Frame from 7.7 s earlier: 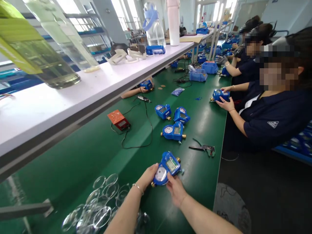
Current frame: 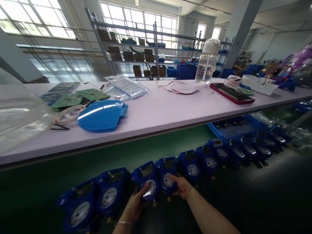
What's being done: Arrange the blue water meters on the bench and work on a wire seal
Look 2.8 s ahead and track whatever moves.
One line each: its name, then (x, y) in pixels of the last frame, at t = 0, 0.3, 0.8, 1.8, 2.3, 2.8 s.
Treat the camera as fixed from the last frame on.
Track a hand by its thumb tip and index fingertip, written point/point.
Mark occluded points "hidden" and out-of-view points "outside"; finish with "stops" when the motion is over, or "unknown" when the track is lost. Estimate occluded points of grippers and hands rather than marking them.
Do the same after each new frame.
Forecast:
blue water meter: (147, 183) (133, 219) outside (139, 197) (141, 176) (139, 178)
blue water meter: (168, 175) (172, 198) outside (164, 167) (172, 164) (163, 168)
left hand: (149, 185)/(146, 183) (143, 231)/(132, 215) outside unknown
right hand: (171, 175)/(170, 174) (180, 217)/(178, 189) outside/(184, 203) (168, 169)/(167, 169) (189, 175)/(187, 166) (160, 186)/(156, 174)

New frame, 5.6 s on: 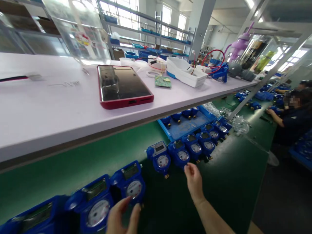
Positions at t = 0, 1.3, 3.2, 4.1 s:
blue water meter with grey display frame: (159, 157) (162, 203) (151, 161) (151, 161)
blue water meter: (179, 153) (194, 174) (170, 149) (170, 149)
blue water meter: (194, 147) (194, 147) (189, 141) (204, 154)
blue water meter: (206, 142) (206, 142) (200, 138) (223, 140)
left hand: (149, 196)/(141, 187) (170, 216)/(151, 199) (190, 139)/(188, 142) (212, 161)/(191, 156)
right hand: (182, 167)/(183, 163) (202, 191)/(193, 176) (204, 137)/(202, 137) (234, 143)/(220, 137)

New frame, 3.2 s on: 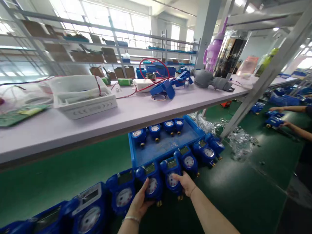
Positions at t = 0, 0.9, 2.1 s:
blue water meter: (151, 181) (155, 214) (153, 177)
blue water meter: (172, 174) (187, 190) (175, 168)
left hand: (151, 178)/(153, 180) outside/(140, 212) (167, 187)/(155, 179)
right hand: (176, 173)/(176, 172) (200, 204)/(189, 181) (191, 154)/(191, 154)

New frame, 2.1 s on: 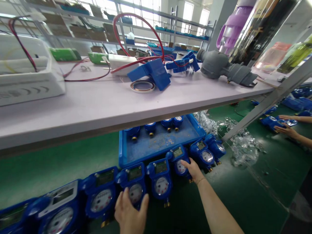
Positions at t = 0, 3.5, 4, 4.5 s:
blue water meter: (179, 162) (192, 163) (182, 148) (182, 146)
blue water meter: (203, 155) (219, 182) (199, 149) (199, 149)
blue water meter: (216, 147) (216, 147) (216, 147) (214, 141)
left hand: (151, 197)/(139, 185) (223, 190)/(197, 175) (198, 157)/(194, 148) (198, 156)/(193, 147)
right hand: (186, 158)/(185, 157) (232, 184)/(223, 171) (209, 146)/(204, 143) (222, 136)/(216, 140)

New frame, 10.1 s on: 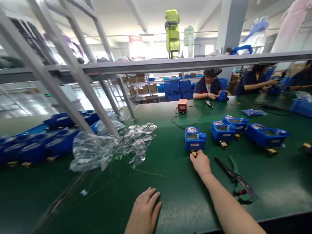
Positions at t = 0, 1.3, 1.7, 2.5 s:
blue water meter: (195, 140) (183, 158) stops
thin green wire seal: hidden (119, 149) (171, 194) (212, 162)
left hand: (159, 202)/(160, 193) (119, 151)/(118, 146) (170, 191)/(176, 192) (204, 177)/(201, 171)
right hand: (191, 156)/(194, 155) (166, 196)/(165, 182) (178, 185)/(174, 180) (214, 164)/(213, 164)

